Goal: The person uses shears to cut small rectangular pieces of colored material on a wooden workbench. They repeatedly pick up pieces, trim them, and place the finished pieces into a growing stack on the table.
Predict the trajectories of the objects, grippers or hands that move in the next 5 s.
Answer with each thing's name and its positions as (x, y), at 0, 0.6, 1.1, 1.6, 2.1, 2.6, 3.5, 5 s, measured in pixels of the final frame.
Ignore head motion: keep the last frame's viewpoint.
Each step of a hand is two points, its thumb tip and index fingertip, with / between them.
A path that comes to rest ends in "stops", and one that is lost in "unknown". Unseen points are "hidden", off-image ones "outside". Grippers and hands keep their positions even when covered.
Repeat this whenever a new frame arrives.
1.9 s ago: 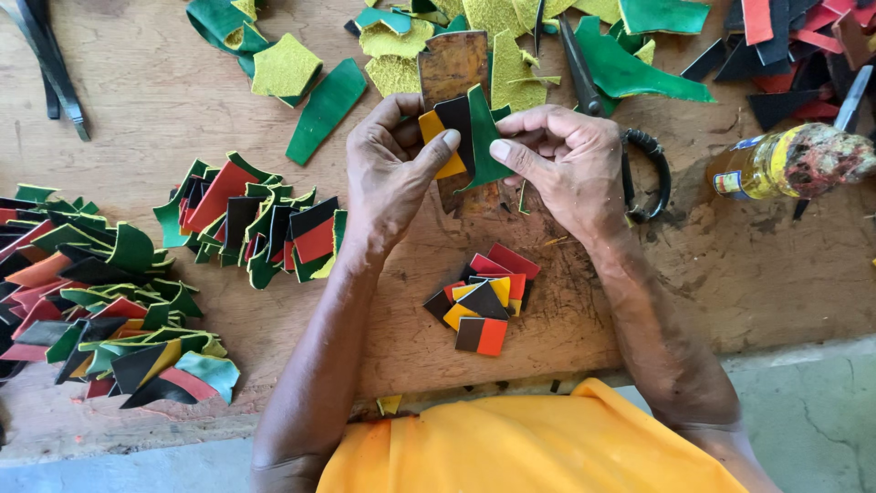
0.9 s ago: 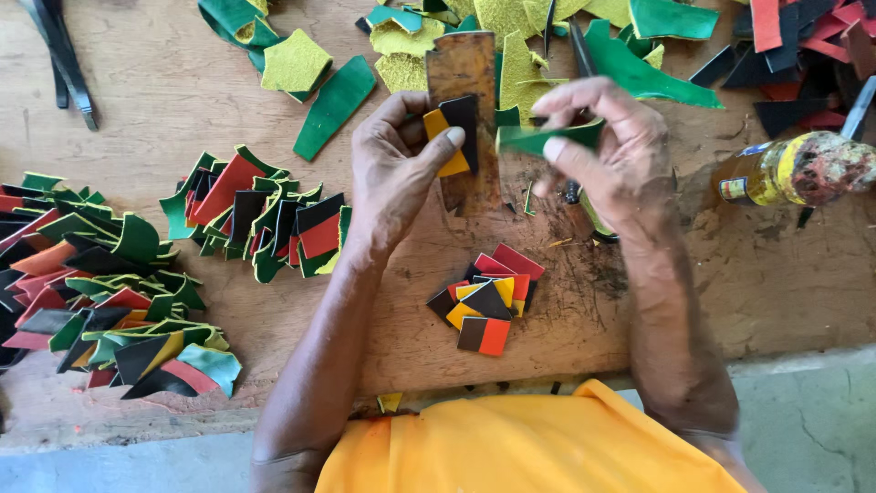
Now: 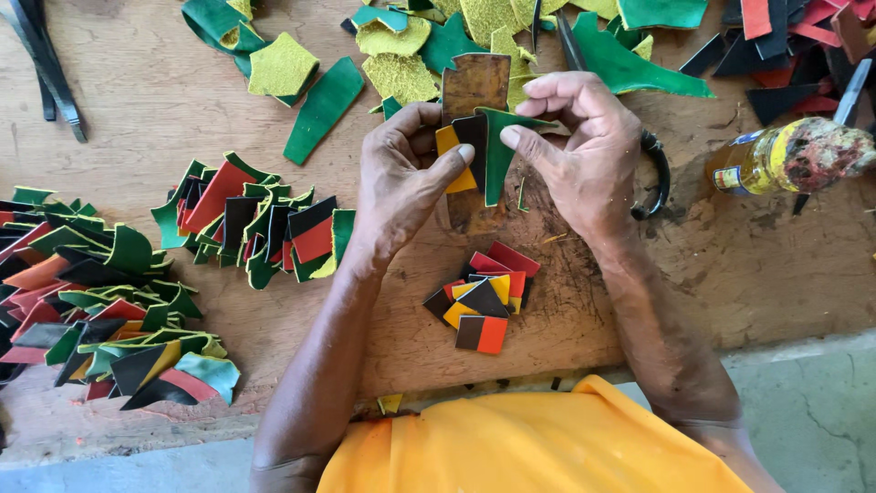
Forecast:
green triangular leather scrap: (500, 145) (491, 154) (463, 158) (481, 168) (489, 159) (484, 162) (482, 162) (501, 139)
yellow and black leather piece: (461, 153) (451, 157) (440, 151) (459, 159) (461, 157) (463, 157) (464, 159) (454, 158)
brown rectangular template: (476, 137) (464, 140) (453, 133) (472, 143) (472, 143) (473, 144) (475, 145) (466, 139)
left hand: (469, 148)/(462, 117) (476, 150)/(455, 127) (465, 145)/(445, 125) (465, 161)/(465, 124) (466, 158)/(465, 119) (468, 158)/(466, 125) (472, 157)/(462, 133) (469, 148)/(468, 127)
right hand: (504, 133)/(529, 89) (538, 107)/(532, 79) (497, 151)/(508, 122) (496, 153)/(524, 109) (497, 151)/(523, 95) (498, 150)/(523, 93) (500, 154)/(521, 96) (499, 155)/(510, 120)

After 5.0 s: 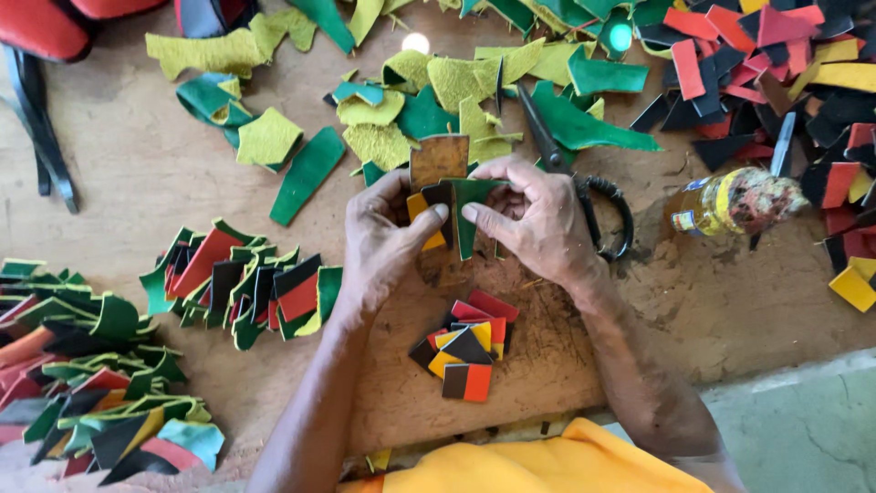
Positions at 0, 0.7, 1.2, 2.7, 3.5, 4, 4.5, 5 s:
green triangular leather scrap: (468, 208) (482, 147) (465, 153) stops
yellow and black leather piece: (430, 216) (389, 190) (404, 198) (408, 194) (420, 203) (414, 204) (404, 198) (411, 202)
brown rectangular template: (439, 199) (393, 175) (409, 185) (412, 180) (429, 188) (421, 193) (412, 189) (414, 184)
broad green leather piece: (606, 75) (606, 75) (604, 67) (473, 198) (476, 191) (461, 199) (454, 190) (473, 185)
left hand: (443, 207)/(440, 188) (395, 180)/(378, 164) (413, 190)/(403, 163) (417, 189)/(409, 162) (431, 199)/(424, 165) (433, 197)/(418, 177) (426, 194)/(409, 169) (419, 184)/(396, 146)
right hand: (470, 212)/(478, 181) (521, 153)/(531, 113) (562, 111)/(572, 91) (489, 204)/(496, 166) (467, 188)/(460, 145) (462, 179)/(466, 145) (463, 198)/(466, 165) (475, 190)/(474, 169)

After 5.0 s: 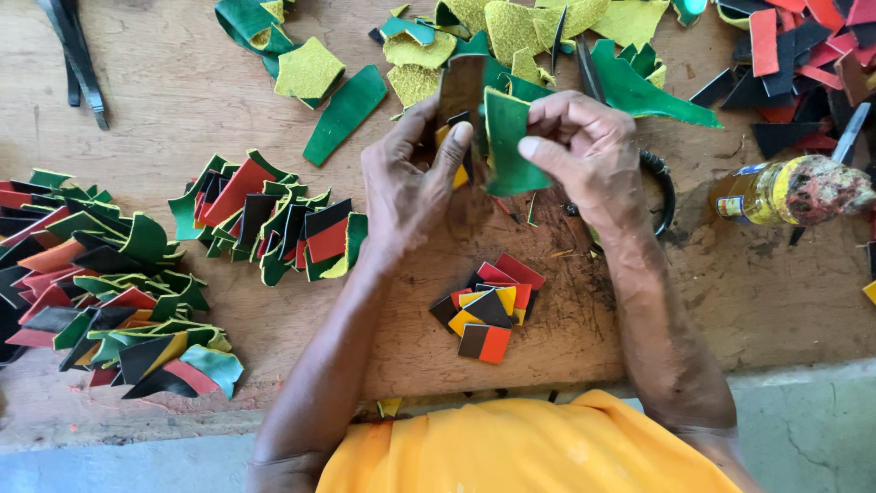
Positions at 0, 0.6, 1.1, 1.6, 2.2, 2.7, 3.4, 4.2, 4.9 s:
yellow and black leather piece: (454, 151) (486, 192) (486, 192) (486, 192) (486, 192) (486, 192) (486, 192) hidden hidden
brown rectangular template: (463, 130) (482, 186) stops
broad green leather piece: (513, 144) (535, 193) (497, 120) (498, 69) (491, 38) (494, 38) (503, 72) (527, 89) (545, 98)
black-handled shears: (593, 82) (593, 82) (628, 152) (579, 205) (549, 204) (545, 201) (547, 195) (557, 184) (564, 180)
left hand: (466, 131)/(446, 88) (506, 166)/(497, 139) (486, 144)/(468, 126) (512, 130)/(493, 52) (517, 103)/(492, 17) (516, 104)/(494, 18) (521, 126)/(503, 43) (542, 148)/(535, 59) (556, 157)/(556, 66)
right hand: (522, 146)/(524, 122) (582, 175)/(588, 144) (610, 220)/(634, 185) (540, 260)/(537, 232) (513, 257)/(525, 240) (514, 248)/(526, 247) (508, 253)/(515, 235) (514, 227)/(522, 229) (526, 212)/(523, 214)

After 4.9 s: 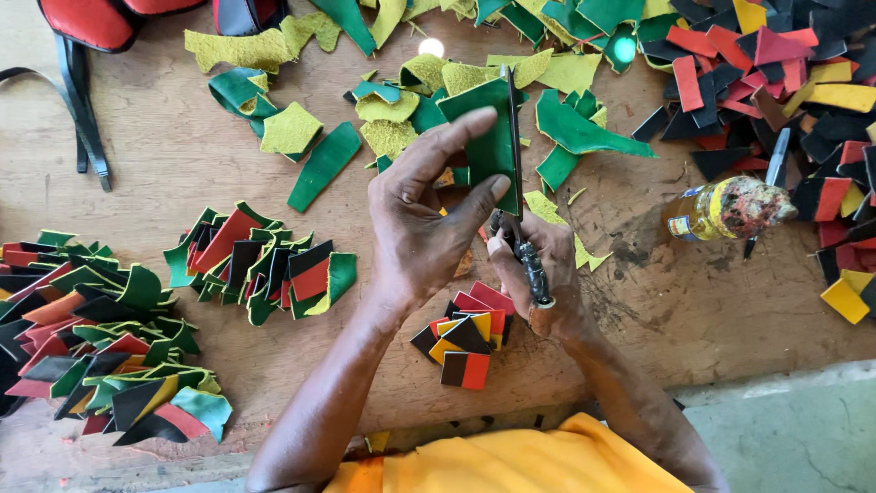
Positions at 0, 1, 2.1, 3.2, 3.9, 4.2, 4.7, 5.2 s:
yellow and black leather piece: hidden hidden (474, 194) (458, 198) (460, 213) (438, 212) (377, 271) (363, 274)
broad green leather piece: (487, 137) (484, 149) (416, 181) (414, 191) (438, 205) (442, 195) (377, 265) (367, 263)
black-handled shears: (519, 205) (545, 191) (568, 171) stops
left hand: (505, 186)/(491, 111) (497, 188)/(474, 101) (426, 206)/(419, 171) (425, 199)/(426, 179) (433, 203)/(437, 185) (450, 219)/(445, 187) (388, 282)/(355, 235) (363, 283)/(340, 248)
right hand: (492, 238)/(491, 240) (525, 218)/(551, 224) (479, 202)/(482, 177) (460, 211)/(463, 182) (473, 207)/(469, 182) (448, 212)/(462, 177) (400, 264)/(382, 233) (388, 277)/(352, 226)

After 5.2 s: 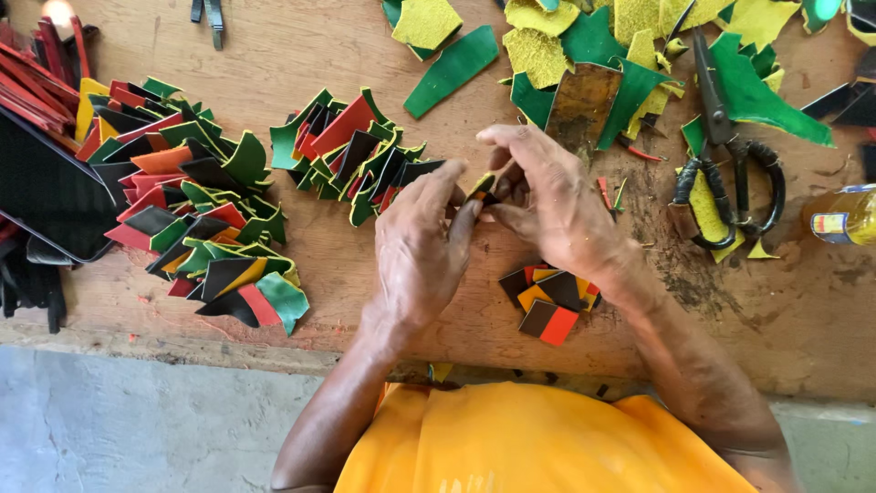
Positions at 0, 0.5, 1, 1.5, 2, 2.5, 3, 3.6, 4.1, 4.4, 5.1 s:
yellow and black leather piece: (479, 194) (466, 224) (444, 222) (434, 199) (435, 194) (435, 189) (425, 180) (421, 184) (418, 188) (417, 190) (451, 219)
broad green leather piece: (482, 185) (430, 206) (406, 211) (400, 211) (440, 185) (448, 203) (441, 183) (429, 177) (435, 202) (437, 197) (463, 208)
green leather piece with folded yellow corner: (447, 197) (447, 197) hidden hidden hidden (422, 192) hidden hidden hidden (403, 202) (449, 197)
left hand: (472, 205)/(462, 160) (407, 192)/(398, 177) (387, 203)/(371, 193) (388, 202)/(373, 191) (431, 179)/(415, 177) (419, 212)/(406, 220) (433, 206)/(404, 194) (437, 206)/(433, 175) (452, 213)/(435, 169) (428, 219)/(394, 193) (421, 231)/(413, 218)
right hand: (493, 207)/(480, 138) (481, 210)/(483, 199) (448, 215)/(443, 179) (445, 187)/(435, 158) (473, 209)/(444, 146) (470, 199)/(449, 165) (463, 181)/(432, 143) (448, 191)/(424, 137) (443, 212)/(424, 144) (443, 208)/(444, 160) (493, 212)/(495, 202)

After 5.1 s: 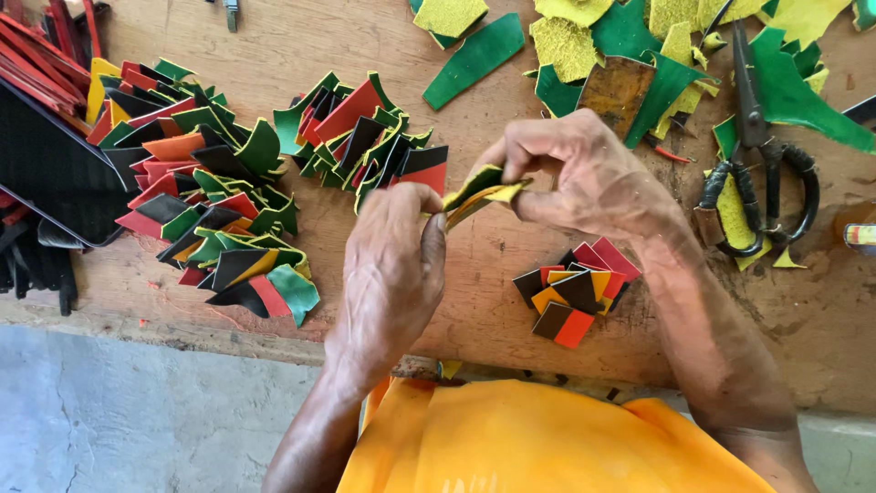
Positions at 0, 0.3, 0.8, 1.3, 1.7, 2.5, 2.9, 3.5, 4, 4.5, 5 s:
yellow and black leather piece: (472, 207) (482, 235) (516, 248) (523, 238) (514, 259) (523, 232) (536, 251) (452, 168) (439, 180) stops
broad green leather piece: (486, 196) (496, 232) (525, 245) (529, 233) (523, 256) (531, 227) (539, 244) (468, 182) (462, 191) stops
green leather piece with folded yellow corner: (472, 185) (468, 219) (489, 201) (498, 174) (480, 192) (498, 179) (462, 185) (446, 159) (431, 176) stops
red and black leather piece: (613, 260) (613, 260) (613, 260) (613, 260) (613, 260) (613, 260) (613, 260) (613, 260) (613, 260) (634, 249) (639, 194)
left hand: (441, 219)/(434, 205) (452, 208)/(460, 206) (476, 195)/(482, 166) (472, 224)/(471, 148) (467, 235)/(474, 171) (493, 204)/(489, 155) (450, 198)/(451, 182) (458, 198)/(456, 164) (552, 244)/(572, 206) (584, 315)/(627, 240) (594, 203)/(584, 148)
right hand: (516, 201)/(519, 191) (506, 240)/(483, 213) (551, 252)/(551, 229) (552, 231)/(495, 163) (544, 263)/(513, 211) (560, 229)/(505, 169) (591, 232)/(565, 209) (478, 190)/(474, 132) (572, 173)/(569, 144) (637, 260)/(634, 240) (655, 186)/(660, 180)

